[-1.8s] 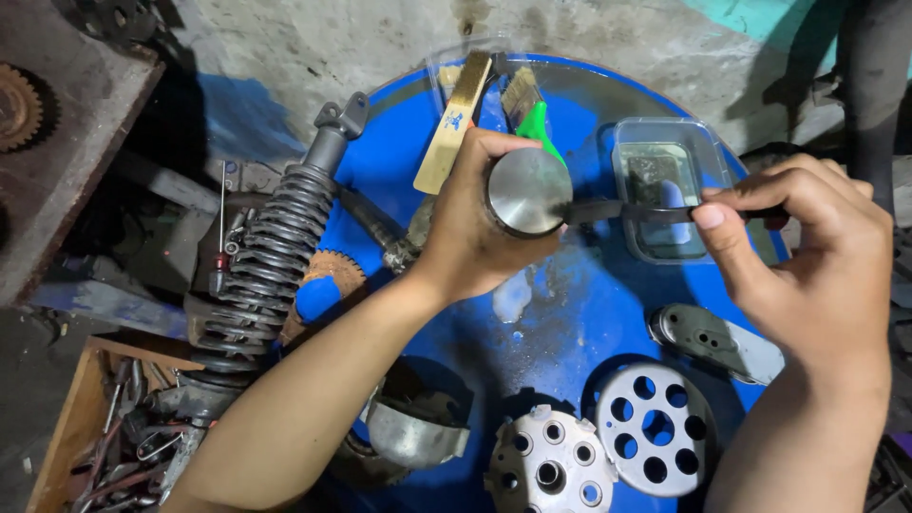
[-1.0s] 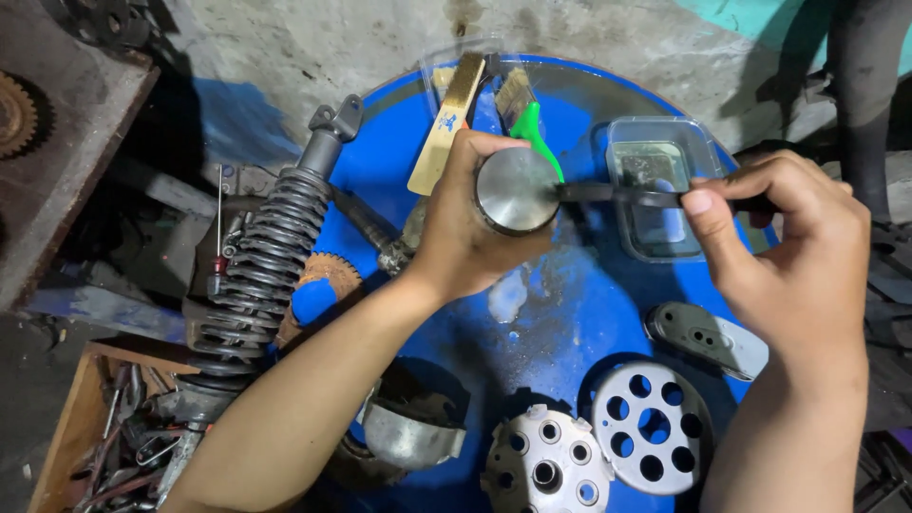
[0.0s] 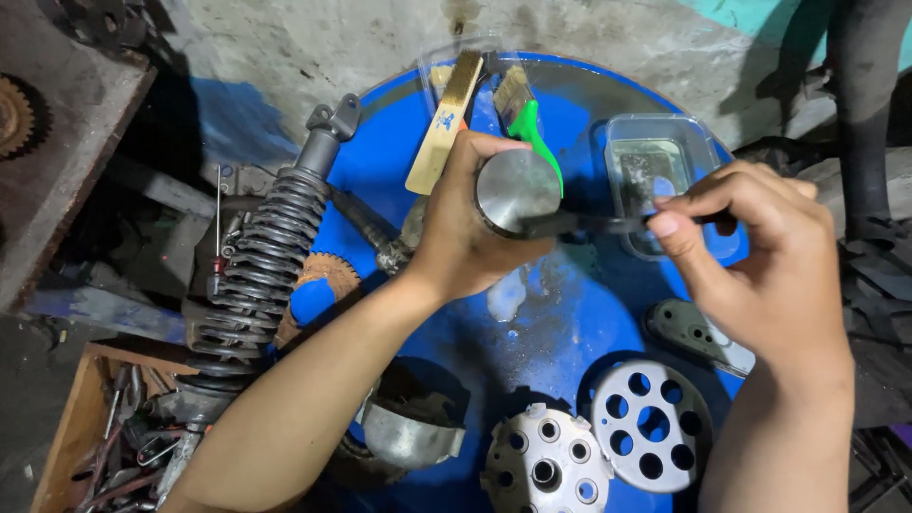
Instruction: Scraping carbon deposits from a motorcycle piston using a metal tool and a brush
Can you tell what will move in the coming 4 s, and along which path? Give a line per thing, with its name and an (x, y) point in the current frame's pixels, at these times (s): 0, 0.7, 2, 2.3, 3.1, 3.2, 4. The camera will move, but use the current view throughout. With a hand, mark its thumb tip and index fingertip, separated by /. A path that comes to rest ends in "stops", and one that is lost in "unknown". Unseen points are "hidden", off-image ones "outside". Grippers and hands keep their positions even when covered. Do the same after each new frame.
silver motorcycle piston: (517, 194) (512, 186) (530, 211) (533, 214) (532, 212) (532, 213) (524, 207)
thin black-handled brush: (624, 225) (640, 210) (613, 222) (630, 202) (614, 224) (615, 227) (632, 213)
left hand: (550, 234)/(519, 157) (545, 220)/(513, 151) (563, 242)/(531, 165) (560, 244)/(536, 164) (559, 238)/(534, 164) (556, 239)/(534, 163) (553, 230)/(520, 159)
right hand: (649, 211)/(675, 227) (668, 198)/(685, 218) (647, 232)/(659, 235) (658, 212)/(679, 229) (640, 232)/(661, 238) (637, 239)/(663, 244) (657, 224)/(681, 231)

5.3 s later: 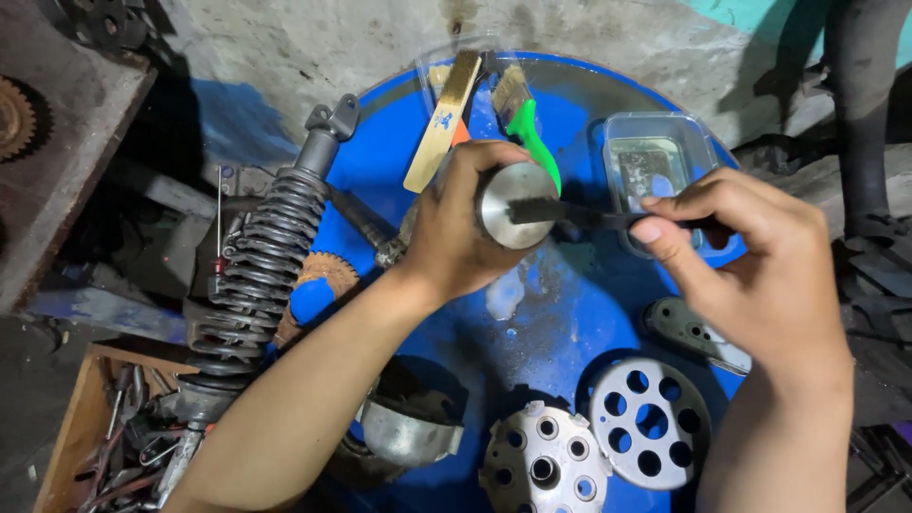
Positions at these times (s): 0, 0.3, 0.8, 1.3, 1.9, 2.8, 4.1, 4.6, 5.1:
thin black-handled brush: (616, 219) (637, 206) (614, 234) (604, 244) (628, 221) (619, 221) (612, 237) (622, 215) (615, 220)
right hand: (636, 226)/(658, 229) (663, 200)/(677, 203) (631, 229)/(653, 229) (618, 247)/(649, 243) (650, 214)/(674, 211) (640, 221)/(666, 223) (629, 236)/(660, 233) (650, 215)/(674, 223) (641, 229)/(660, 224)

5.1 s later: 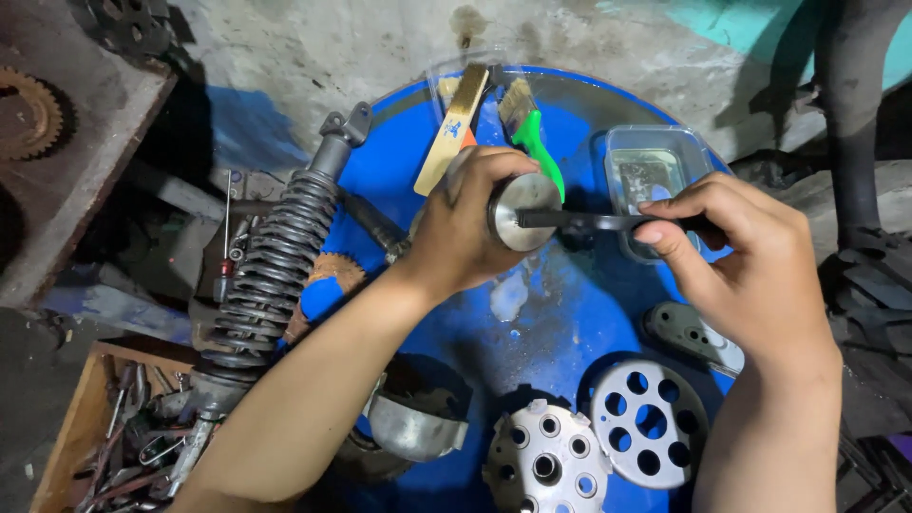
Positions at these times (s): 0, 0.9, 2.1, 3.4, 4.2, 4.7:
silver motorcycle piston: (523, 212) (518, 207) (521, 196) (522, 209) (527, 224) (530, 230)
thin black-handled brush: (617, 222) (615, 207) (611, 217) (627, 225) (638, 214) (640, 208)
left hand: (550, 227)/(530, 173) (547, 235)/(529, 165) (554, 228)/(539, 161) (546, 244)/(525, 166) (551, 246)/(536, 184) (549, 253)/(542, 189)
right hand: (641, 231)/(660, 227) (651, 225)/(649, 207) (644, 236)/(657, 240) (648, 211)/(682, 229) (665, 196)/(691, 224) (671, 194)/(695, 219)

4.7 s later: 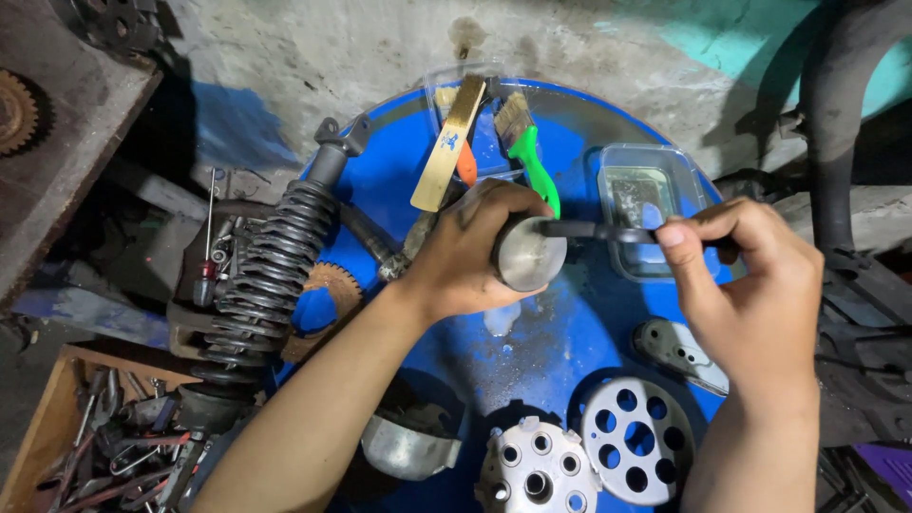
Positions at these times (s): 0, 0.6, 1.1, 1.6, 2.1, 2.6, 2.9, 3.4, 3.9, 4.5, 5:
silver motorcycle piston: (529, 252) (520, 244) (515, 237) (517, 237) (521, 239) (521, 239) (520, 240) (522, 243) (527, 248) (526, 247) (527, 225)
thin black-handled brush: (638, 235) (603, 260) (601, 264) (622, 258) (633, 248) (628, 255) (633, 245) (628, 236) (612, 240) (639, 238) (646, 224)
left hand: (547, 275)/(542, 213) (540, 262)/(532, 204) (540, 261)/(524, 197) (535, 266)/(523, 197) (536, 271)/(530, 200) (537, 269)/(531, 201) (536, 265)/(530, 200) (540, 273)/(533, 207) (545, 268)/(538, 209) (537, 274)/(537, 211) (557, 260)/(537, 188)
right hand: (669, 224)/(691, 249) (626, 272)/(646, 278) (620, 272)/(647, 280) (642, 247)/(660, 261) (652, 243)/(678, 256) (647, 251)/(674, 258) (654, 236)/(676, 253) (655, 232)/(674, 254) (632, 245)/(649, 264) (657, 245)/(681, 266) (663, 230)/(681, 247)

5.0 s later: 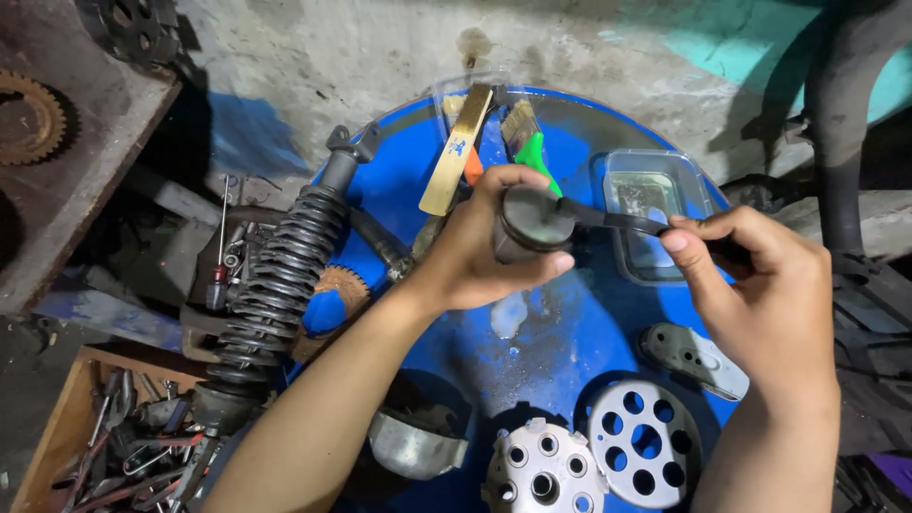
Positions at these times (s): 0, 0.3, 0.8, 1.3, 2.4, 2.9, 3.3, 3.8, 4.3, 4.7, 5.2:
silver motorcycle piston: (533, 228) (529, 228) (528, 223) (525, 222) (521, 213) (525, 220) (526, 220) (531, 229) (519, 217) (521, 208) (522, 203)
thin black-handled brush: (650, 227) (658, 224) (646, 234) (644, 228) (638, 229) (629, 233) (629, 234) (619, 241) (641, 225) (644, 225) (629, 228)
left hand: (563, 262)/(543, 192) (521, 205)/(549, 176) (515, 187)/(546, 168) (513, 186)/(543, 172) (494, 182)/(536, 163) (499, 185)/(542, 170) (503, 186)/(544, 171) (514, 192)/(552, 182) (487, 180)/(533, 170) (490, 178)/(498, 146) (525, 201)/(524, 177)
right hand: (667, 233)/(684, 250) (682, 231)/(700, 248) (658, 237)/(685, 255) (661, 230)/(685, 248) (653, 233)/(680, 249) (645, 237)/(667, 251) (644, 237)/(669, 253) (630, 244)/(659, 260) (656, 231)/(679, 244) (661, 228)/(679, 243) (642, 233)/(664, 245)

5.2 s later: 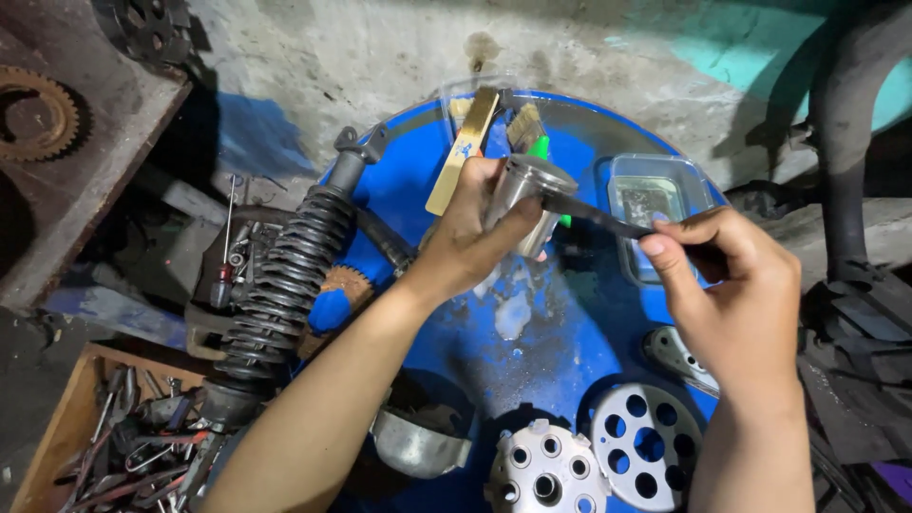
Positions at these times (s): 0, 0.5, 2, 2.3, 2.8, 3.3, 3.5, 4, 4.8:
silver motorcycle piston: (529, 205) (520, 196) (536, 201) (538, 207) (540, 212) (518, 187) (520, 192) (528, 195) (518, 196)
thin black-handled brush: (634, 231) (638, 222) (634, 231) (636, 234) (633, 231) (652, 223) (649, 222) (645, 228) (722, 244)
left hand: (532, 202)/(531, 180) (526, 191)/(527, 171) (530, 205)/(520, 166) (530, 207)/(525, 176) (538, 218)/(534, 180) (502, 173)/(509, 145) (505, 181)/(515, 145) (518, 189)/(519, 153) (498, 175)/(500, 129)
right hand: (648, 236)/(669, 248) (658, 232)/(676, 244) (653, 241)/(672, 255) (655, 243)/(674, 257) (652, 241)/(670, 256) (667, 232)/(685, 245) (669, 230)/(681, 238) (663, 238)/(682, 254) (757, 272)/(737, 238)

